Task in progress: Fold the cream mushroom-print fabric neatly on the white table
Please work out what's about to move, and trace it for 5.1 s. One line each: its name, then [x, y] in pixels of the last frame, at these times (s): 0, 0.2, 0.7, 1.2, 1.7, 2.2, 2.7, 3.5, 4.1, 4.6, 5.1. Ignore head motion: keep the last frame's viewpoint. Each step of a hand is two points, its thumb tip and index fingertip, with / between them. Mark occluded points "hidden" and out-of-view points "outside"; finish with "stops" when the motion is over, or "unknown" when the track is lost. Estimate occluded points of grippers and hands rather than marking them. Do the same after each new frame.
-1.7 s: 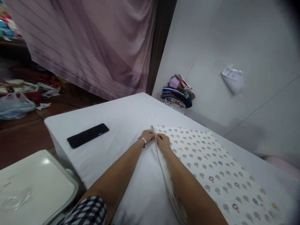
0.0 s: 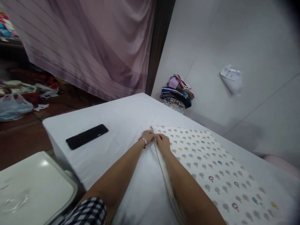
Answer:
cream mushroom-print fabric: [205, 164] [205, 165] [205, 164] [204, 165] [201, 167] [201, 167] stops
right hand: [158, 136]/[155, 136] [158, 136]/[156, 137] [157, 136]/[155, 137] [159, 142]/[156, 139] [172, 194]/[164, 184] [168, 167]/[167, 167] [167, 162]/[164, 165] [167, 162]/[165, 164] [165, 164]/[163, 164] [161, 155]/[162, 157] [162, 149]/[160, 151]

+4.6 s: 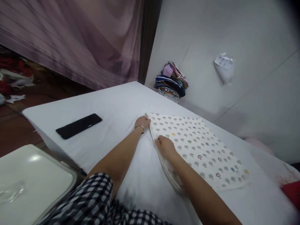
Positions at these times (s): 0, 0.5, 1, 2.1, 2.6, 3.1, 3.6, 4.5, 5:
cream mushroom-print fabric: [192, 147] [191, 146] [192, 146] [194, 149] [197, 152] stops
left hand: [149, 120]/[148, 122] [149, 120]/[148, 122] [149, 120]/[148, 122] [151, 128]/[151, 129] [155, 139]/[155, 142] [152, 140]/[153, 142] [153, 138]/[153, 141] [155, 139]/[155, 141] [151, 135]/[149, 138]
right hand: [157, 140]/[158, 142] [157, 135]/[156, 138] [153, 136]/[154, 137] [159, 134]/[158, 136] [159, 135]/[157, 137] [159, 134]/[158, 137] [161, 132]/[160, 134] [155, 143]/[155, 140] [163, 138]/[159, 134]

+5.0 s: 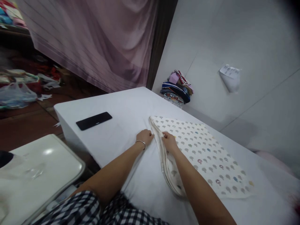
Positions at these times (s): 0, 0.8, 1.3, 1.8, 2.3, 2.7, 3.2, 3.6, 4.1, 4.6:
cream mushroom-print fabric: [196, 153] [195, 153] [195, 152] [194, 152] [194, 152] [191, 149] [184, 146] stops
left hand: [153, 135]/[151, 137] [157, 139]/[157, 140] [157, 138]/[156, 139] [158, 135]/[157, 135] [158, 132]/[157, 136] unknown
right hand: [164, 138]/[160, 134] [162, 139]/[160, 134] [161, 139]/[159, 139] [160, 138]/[158, 140] [161, 139]/[158, 140] [158, 141]/[156, 137] [194, 152]/[195, 147] [207, 154]/[209, 149] [221, 157]/[223, 154] [187, 125]/[188, 122]

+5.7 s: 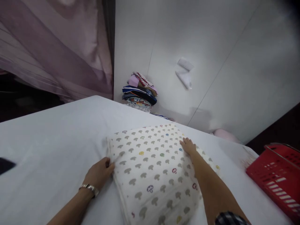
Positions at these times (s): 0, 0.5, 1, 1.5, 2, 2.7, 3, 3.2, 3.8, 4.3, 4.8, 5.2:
cream mushroom-print fabric: [158, 161] [163, 164] [164, 168] [166, 169] [165, 169] stops
left hand: [114, 163]/[108, 169] [113, 165]/[112, 168] [115, 165]/[114, 168] [117, 164]/[116, 167] [116, 164]/[116, 165] [112, 163]/[114, 165] [111, 168]/[112, 168] [114, 175]/[112, 177] [113, 175]/[114, 175] [117, 180]/[111, 186] [115, 180]/[114, 183] [115, 179]/[114, 180]
right hand: [182, 141]/[183, 138] [185, 160]/[187, 155] [150, 191]/[150, 178] [125, 195]/[127, 196] [127, 196]/[126, 200] [124, 201]/[125, 203] [125, 201]/[125, 205] [125, 203]/[126, 204] [129, 202]/[126, 204] [129, 202]/[125, 206] [124, 202]/[124, 202] [125, 201]/[126, 201]

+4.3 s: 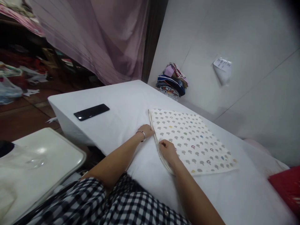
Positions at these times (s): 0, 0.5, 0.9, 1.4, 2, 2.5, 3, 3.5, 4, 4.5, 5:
left hand: [154, 133]/[151, 135] [153, 133]/[152, 134] [153, 132]/[152, 133] [154, 134]/[151, 137] [157, 136]/[154, 140] [155, 139]/[158, 140] [157, 142]/[159, 143] [159, 143]/[158, 144] [154, 146]/[154, 147] [154, 144]/[152, 144] [156, 144]/[154, 147]

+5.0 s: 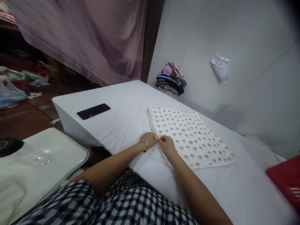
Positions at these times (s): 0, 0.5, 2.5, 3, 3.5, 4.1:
left hand: [156, 140]/[154, 143] [156, 142]/[156, 141] [154, 115]/[153, 115] [151, 109]/[151, 110] [151, 104]/[150, 104] [144, 108]/[146, 108]
right hand: [160, 140]/[159, 142] [160, 140]/[159, 142] [161, 143]/[157, 141] [161, 143]/[157, 141] [160, 145]/[156, 144] [159, 147]/[154, 145]

